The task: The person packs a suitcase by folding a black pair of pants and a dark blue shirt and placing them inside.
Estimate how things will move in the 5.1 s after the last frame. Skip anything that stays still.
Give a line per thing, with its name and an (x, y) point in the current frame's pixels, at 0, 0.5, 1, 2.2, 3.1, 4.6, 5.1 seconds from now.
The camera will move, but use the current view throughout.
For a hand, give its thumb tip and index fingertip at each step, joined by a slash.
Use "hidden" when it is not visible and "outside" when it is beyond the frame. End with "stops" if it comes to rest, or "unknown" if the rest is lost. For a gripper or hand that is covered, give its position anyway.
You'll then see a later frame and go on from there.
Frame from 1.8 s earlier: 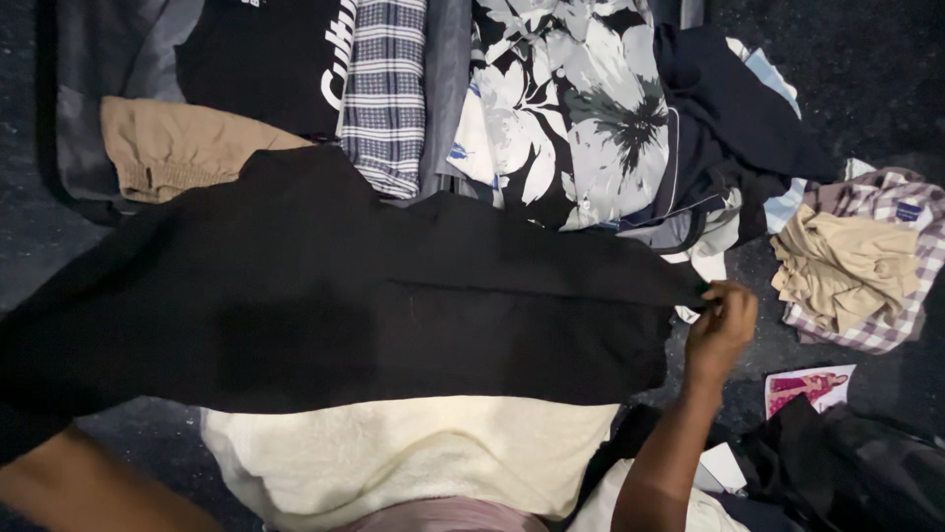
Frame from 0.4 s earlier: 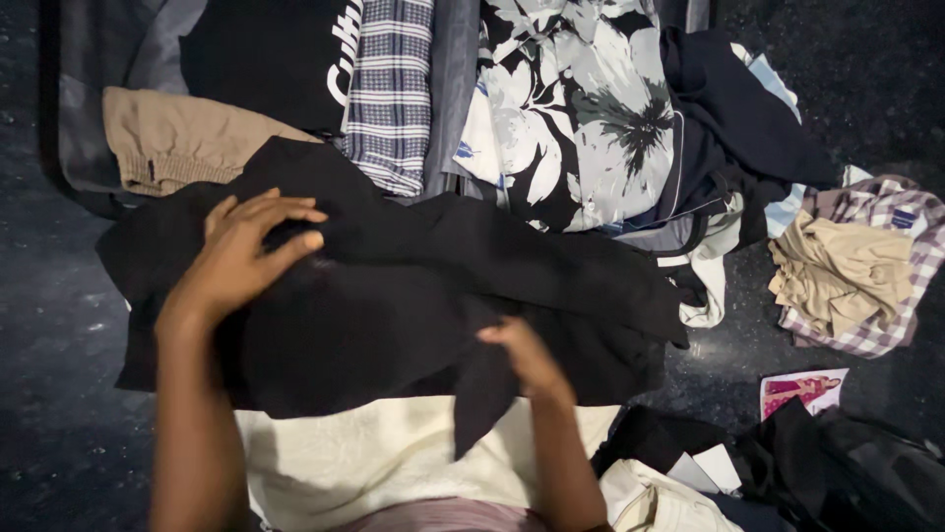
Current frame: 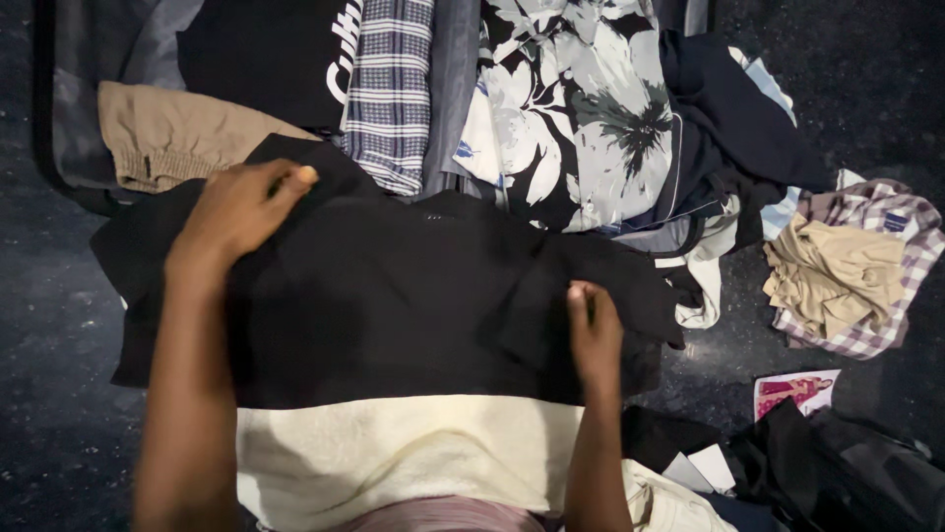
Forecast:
black pants: (391, 296) (392, 297) (391, 298) (406, 288) (411, 275) (380, 279) (374, 278)
left hand: (308, 171)/(302, 175) (307, 174)/(264, 155) (297, 182)/(250, 158) (174, 130)/(138, 118) (252, 138)/(232, 143) (506, 368)/(498, 287) (550, 368)/(547, 288)
right hand: (571, 296)/(579, 289) (541, 351)/(542, 314) (640, 323)/(655, 317) (705, 232)/(711, 231) (651, 258)/(675, 262) (605, 294)/(649, 272) (629, 284)/(652, 279)

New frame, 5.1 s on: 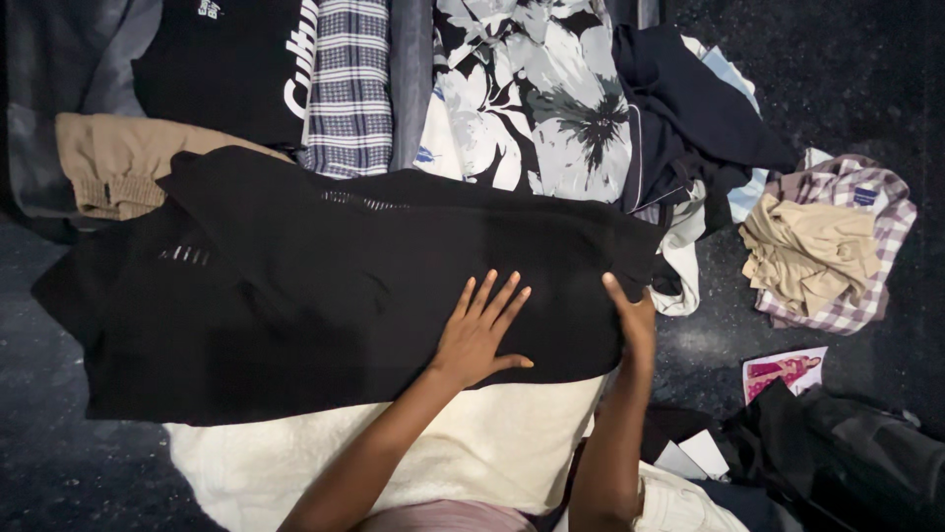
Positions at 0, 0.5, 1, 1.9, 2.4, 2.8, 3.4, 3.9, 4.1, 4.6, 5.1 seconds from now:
black pants: (354, 288) (354, 284) (354, 284) (327, 286) (319, 287) stops
left hand: (532, 366)/(525, 287) (548, 364)/(536, 286) (545, 292)/(557, 253) (467, 293)/(445, 268) (491, 285)/(489, 244) (457, 190)/(446, 172) (478, 270)/(439, 230) (443, 229)/(427, 225) (440, 223)/(421, 215) (453, 244)/(411, 218) (510, 330)/(488, 261)
right hand: (609, 279)/(633, 273) (629, 271)/(635, 277) (605, 271)/(631, 256) (489, 310)/(528, 269) (485, 311)/(534, 273) (480, 313)/(530, 275) (544, 223)/(555, 194) (563, 200)/(563, 202) (560, 192)/(562, 194) (530, 210)/(559, 196) (559, 193)/(563, 195)

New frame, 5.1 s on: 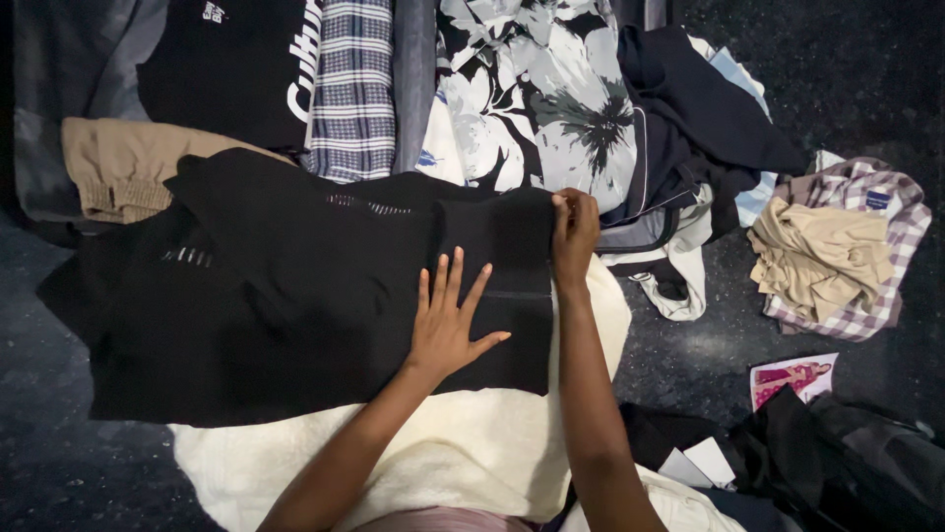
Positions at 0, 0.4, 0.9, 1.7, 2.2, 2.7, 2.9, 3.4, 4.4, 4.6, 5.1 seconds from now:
black pants: (317, 288) (321, 291) (317, 293) (468, 313) (433, 299) (428, 302) (426, 298) (428, 296) (425, 303) stops
left hand: (508, 333)/(486, 264) (505, 325)/(483, 246) (484, 318)/(454, 244) (576, 384)/(556, 303) (490, 282)/(552, 292) (460, 286)/(507, 281) (451, 280)/(480, 280) (466, 281)/(462, 276) (397, 251)/(377, 240) (392, 250)/(373, 249) (378, 243)/(361, 213)
right hand: (557, 196)/(561, 198) (511, 288)/(539, 244) (522, 296)/(545, 263) (659, 356)/(662, 321) (500, 386)/(543, 305) (470, 349)/(514, 288) (455, 346)/(510, 284) (456, 330)/(506, 278) (454, 331)/(507, 279) (454, 332)/(506, 280) (452, 341)/(500, 283)

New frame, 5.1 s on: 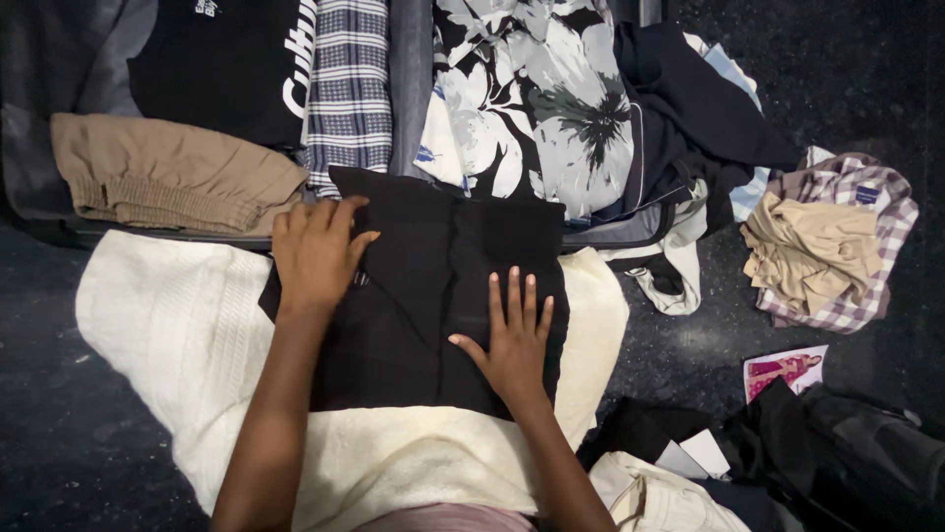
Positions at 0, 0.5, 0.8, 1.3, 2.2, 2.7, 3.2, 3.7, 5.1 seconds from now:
black pants: (424, 296) (420, 294) (424, 295) (408, 287) (383, 289) (371, 295) (370, 289) (367, 289) (388, 301)
left hand: (378, 235)/(360, 205) (486, 323)/(490, 272) (483, 318)/(484, 267) (438, 290)/(445, 245) (336, 214)/(326, 182) (448, 248)/(458, 222) (448, 204)/(442, 190) (456, 197)/(449, 174) (392, 268)/(337, 213)
right hand: (452, 334)/(500, 276) (508, 312)/(525, 278) (530, 317)/(578, 294) (442, 334)/(463, 324) (353, 330)/(419, 263) (343, 359)/(390, 297) (336, 379)/(383, 313) (328, 386)/(377, 317) (427, 306)/(452, 274)

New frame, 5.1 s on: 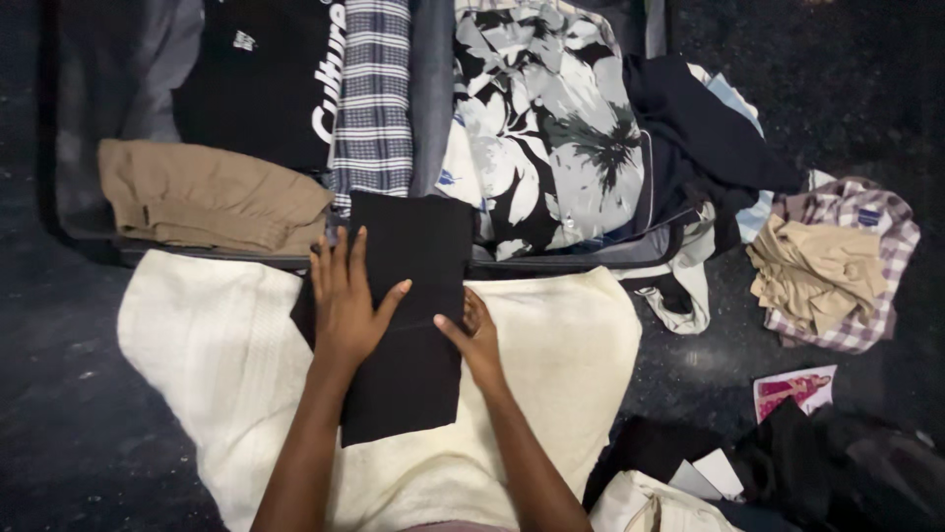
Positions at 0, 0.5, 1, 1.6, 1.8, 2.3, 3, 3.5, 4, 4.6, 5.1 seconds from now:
black pants: (402, 313) (407, 321) (481, 318) (549, 367) (519, 356) (498, 310) (384, 170) (380, 169) (382, 171) (379, 166) (380, 176)
left hand: (406, 280)/(355, 228) (411, 288)/(363, 234) (466, 320)/(408, 249) (407, 306)/(476, 302) (380, 290)/(461, 260) (467, 324)/(431, 236) (372, 158)/(345, 125) (371, 180)/(331, 141) (370, 184)/(331, 142) (378, 180)/(327, 145) (391, 196)/(364, 131)
right hand: (439, 318)/(461, 287) (471, 327)/(444, 313) (552, 343)/(518, 310) (628, 390)/(599, 336) (620, 384)/(589, 336) (574, 321)/(544, 288) (416, 157)/(441, 116) (387, 231)/(404, 160) (401, 266)/(398, 186) (401, 241)/(396, 192) (374, 153)/(404, 112)

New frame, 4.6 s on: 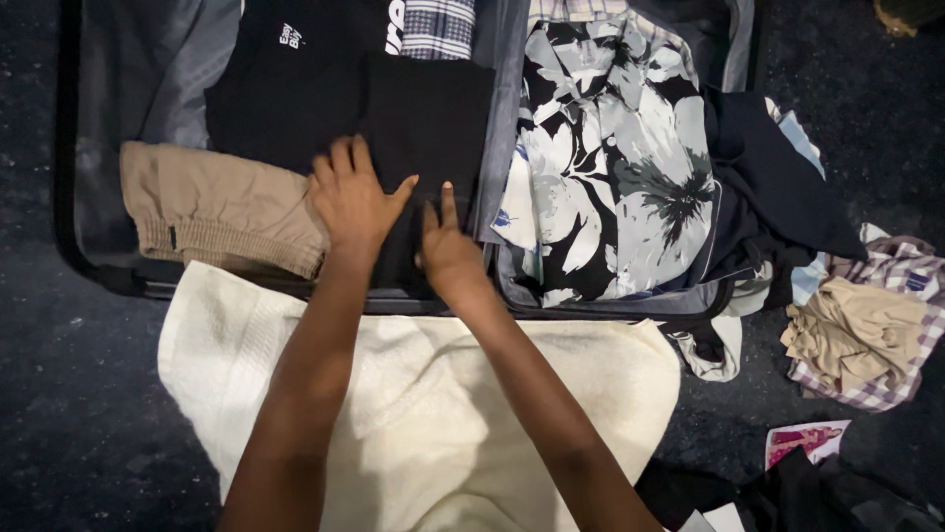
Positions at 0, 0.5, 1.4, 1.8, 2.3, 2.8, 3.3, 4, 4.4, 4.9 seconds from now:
black pants: (418, 170) (414, 178) (412, 176) (405, 173) (398, 172) (403, 162) (398, 183) (396, 174) stops
left hand: (413, 185)/(359, 136) (426, 204)/(406, 128) (428, 200)/(404, 123) (443, 202)/(460, 153) (443, 193)/(447, 154) (432, 188)/(443, 151) (457, 283)/(448, 243) (481, 308)/(457, 248) stops
right hand: (430, 253)/(430, 197) (408, 145)/(448, 102) (400, 285)/(417, 220) (394, 253)/(402, 214) (388, 262)/(394, 221) (387, 282)/(395, 266) (414, 341)/(422, 316) (535, 288)/(564, 245) (563, 296)/(567, 242) (649, 229)/(637, 238)

